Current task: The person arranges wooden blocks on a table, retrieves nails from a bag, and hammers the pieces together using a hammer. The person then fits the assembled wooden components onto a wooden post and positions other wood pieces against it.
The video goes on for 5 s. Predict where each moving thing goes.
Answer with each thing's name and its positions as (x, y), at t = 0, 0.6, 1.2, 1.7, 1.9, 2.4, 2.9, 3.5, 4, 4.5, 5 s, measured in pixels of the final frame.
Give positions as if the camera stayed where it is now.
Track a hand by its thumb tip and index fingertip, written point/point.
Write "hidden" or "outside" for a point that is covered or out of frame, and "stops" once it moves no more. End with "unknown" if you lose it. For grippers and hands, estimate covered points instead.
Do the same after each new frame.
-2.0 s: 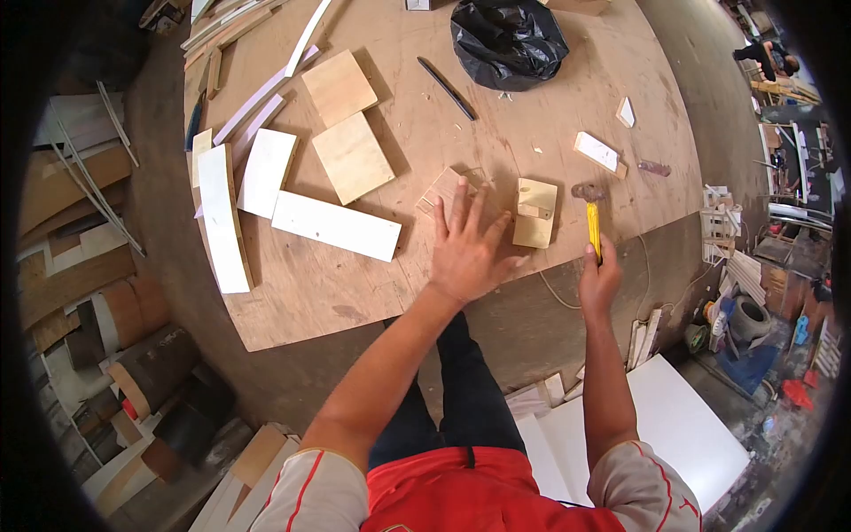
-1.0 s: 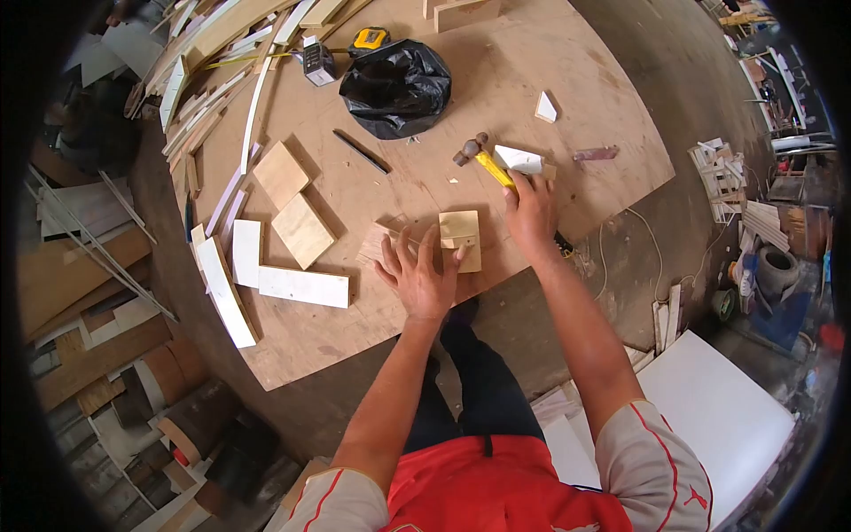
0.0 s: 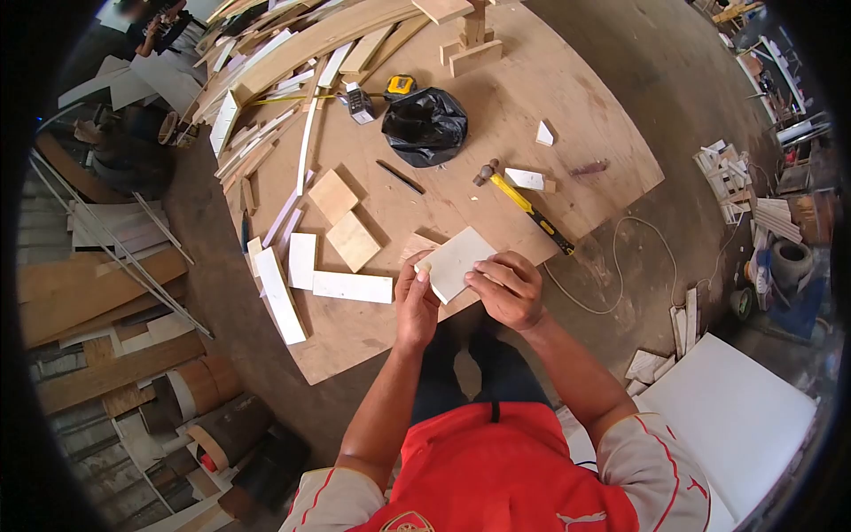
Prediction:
wooden plate with attached bracket block: (455, 262) (391, 281) (416, 249) (439, 242) (445, 235) (440, 231) (439, 236) (451, 250) (453, 306) (471, 324) (469, 234)
left hand: (420, 269)/(432, 251) (363, 264)/(385, 262) (382, 250)/(400, 243) (406, 228)/(421, 236) (405, 223)/(424, 226) (409, 220)/(440, 204) (411, 216)/(427, 205) (445, 264)/(448, 251) (437, 312)/(459, 308) (466, 330)/(476, 326) (469, 245)/(461, 245)
right hand: (472, 283)/(470, 273) (397, 306)/(397, 273) (425, 248)/(427, 254) (446, 238)/(449, 221) (451, 225)/(456, 214) (444, 219)/(447, 210) (444, 225)/(444, 213) (464, 238)/(461, 242) (479, 303)/(475, 296) (502, 322)/(498, 314) (490, 235)/(492, 229)

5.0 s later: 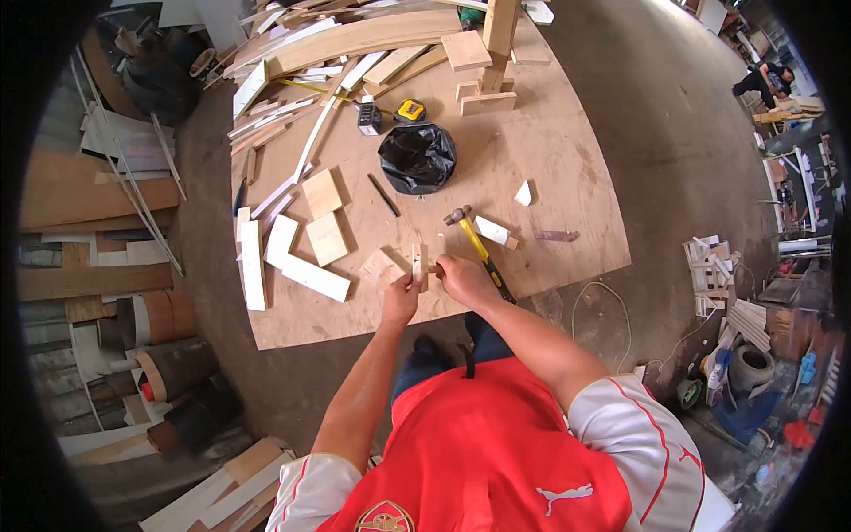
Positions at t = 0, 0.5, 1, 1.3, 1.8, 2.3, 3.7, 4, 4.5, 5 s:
wooden plate with attached bracket block: (422, 267) (416, 243) stops
left hand: (420, 276)/(415, 273) (418, 254)/(410, 247) (418, 245)/(407, 242) (416, 209)/(407, 201) (422, 181)/(408, 169) (417, 184)/(409, 176) (397, 219)/(393, 216) (417, 155)/(412, 154) (399, 160)/(390, 157) (395, 161)/(388, 157)
right hand: (440, 273)/(444, 268) (436, 247)/(436, 240) (446, 247)/(449, 230) (439, 206)/(439, 198) (425, 149)/(423, 150) (432, 151)/(428, 151) (441, 164)/(445, 167) (424, 149)/(421, 145) (417, 145)/(418, 143) (419, 135)/(419, 138)

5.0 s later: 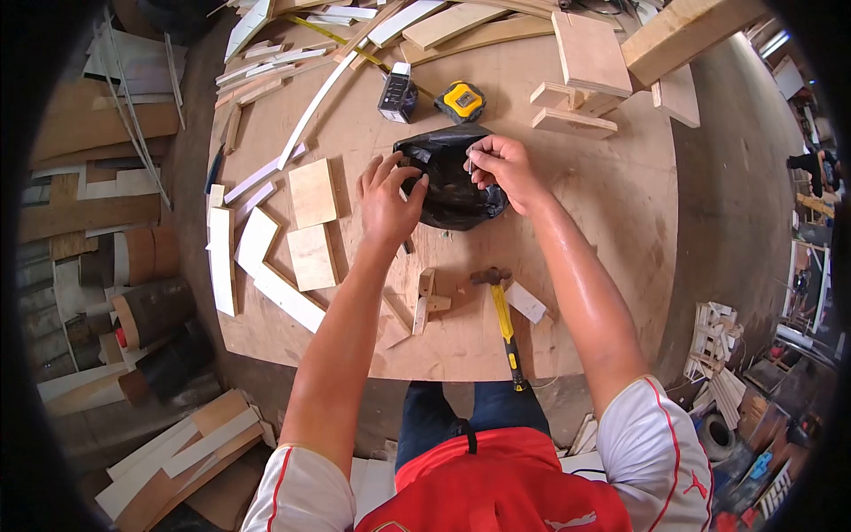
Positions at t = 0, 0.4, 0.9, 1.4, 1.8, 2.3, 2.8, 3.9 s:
small metal nail: hidden hidden hidden hidden (454, 167) (445, 238) (461, 304) hidden
left hand: (423, 181)/(415, 172) (428, 225)/(424, 215) (443, 185)/(436, 175) (436, 190)/(429, 180) (440, 189)/(431, 177) (440, 241)/(430, 237) (425, 292)/(414, 264) (452, 215)/(447, 191)
right hand: (470, 153)/(469, 157) (468, 168)/(465, 163) (464, 156)/(457, 153) (447, 161)/(448, 159) (465, 164)/(466, 162) (458, 235)/(456, 233) (465, 308)/(465, 305) (468, 174)/(470, 167)

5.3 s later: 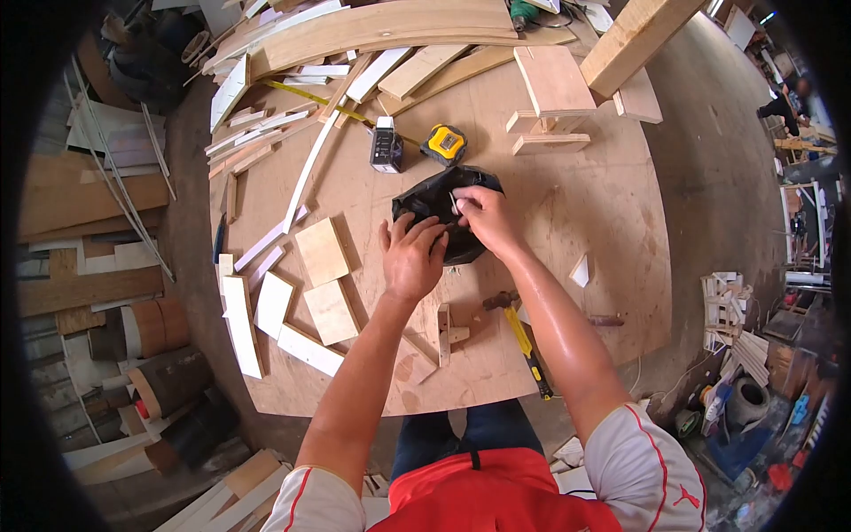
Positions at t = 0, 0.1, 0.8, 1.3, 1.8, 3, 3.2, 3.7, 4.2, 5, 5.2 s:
small metal nail: hidden hidden hidden hidden hidden (472, 288) (476, 323) (470, 335) stops
left hand: (445, 238)/(440, 226) (450, 243)/(444, 228) (446, 253)/(436, 240) (446, 251)/(435, 240) (446, 251)/(435, 240) (459, 279)/(462, 290) (469, 319)/(465, 321) (464, 342)/(460, 330) (461, 334)/(462, 328) stops
right hand: (459, 202)/(457, 204) (460, 205)/(455, 202) (467, 209)/(467, 209) (458, 216)/(455, 216) (454, 223)/(453, 219) (479, 295)/(478, 285) (487, 326)/(485, 321) (483, 338)/(479, 336) (480, 337)/(477, 335) (475, 344)/(479, 346) (476, 346)/(479, 346)

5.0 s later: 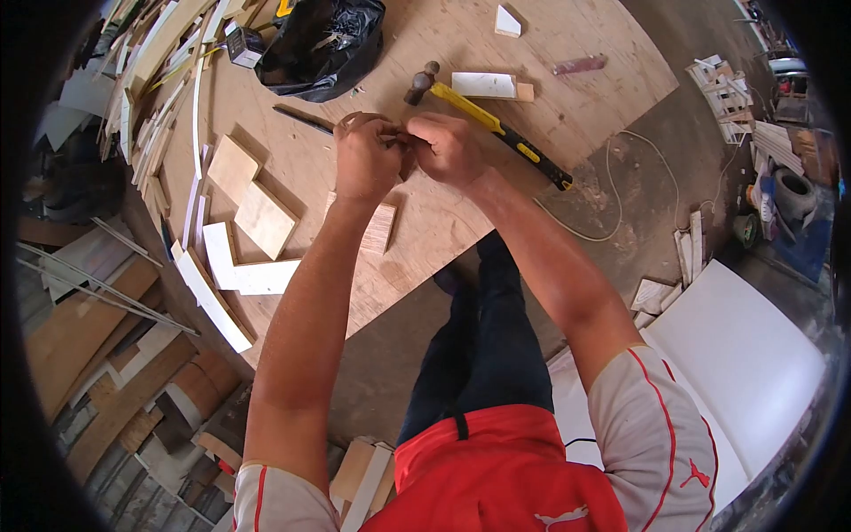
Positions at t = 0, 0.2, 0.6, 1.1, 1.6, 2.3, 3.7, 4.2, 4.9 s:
yellow-handled hammer: (484, 120) (484, 120) (484, 120) (484, 138) (462, 156) (459, 153) (458, 157) (475, 151) (452, 158)
left hand: (399, 142)/(397, 133) (397, 141)/(394, 138) (405, 141)/(399, 137) (405, 141)/(396, 138) (403, 143)/(395, 140) (402, 144)/(395, 141) (399, 141)/(395, 135) (405, 155)/(391, 111) (367, 117)/(363, 113)
right hand: (410, 142)/(414, 139) (414, 144)/(416, 140) (440, 139)/(447, 120) (493, 174)/(498, 142) (490, 195)/(473, 154) (490, 196)/(468, 155) (501, 189)/(470, 157) (504, 185)/(488, 149) (483, 189)/(470, 150)

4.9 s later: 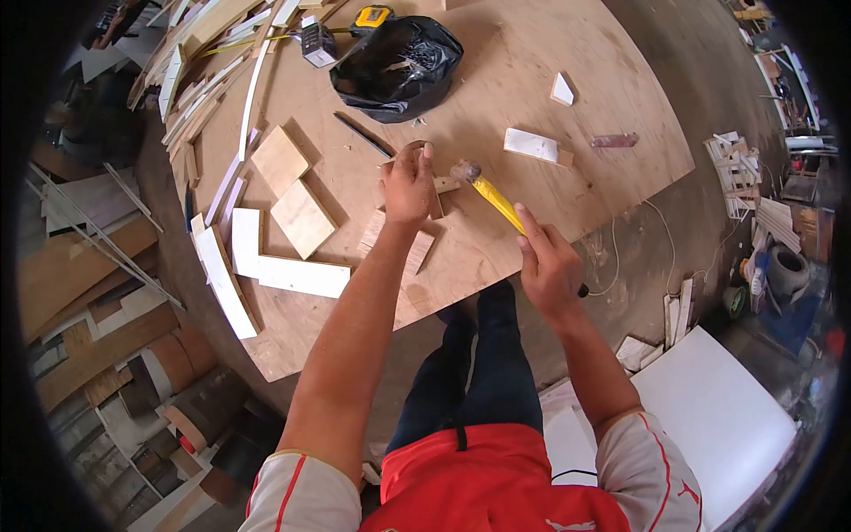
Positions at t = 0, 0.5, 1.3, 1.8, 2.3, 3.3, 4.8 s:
yellow-handled hammer: (505, 210) (500, 211) (498, 212) (519, 179) (508, 164) (500, 156) (500, 156)
wooden plate with attached bracket block: (436, 189) (439, 188) (438, 189) (433, 180) (456, 165) (783, 280) hidden
left hand: (429, 151)/(423, 145) (431, 151)/(423, 147) (429, 155)/(421, 148) (415, 155)/(411, 171) (415, 137)/(433, 132) (792, 361)/(746, 229) unknown
right hand: (521, 240)/(520, 206) (521, 243)/(513, 207) (520, 243)/(516, 207) (547, 203)/(538, 170) (527, 173)/(522, 145) (799, 249)/(785, 238) unknown

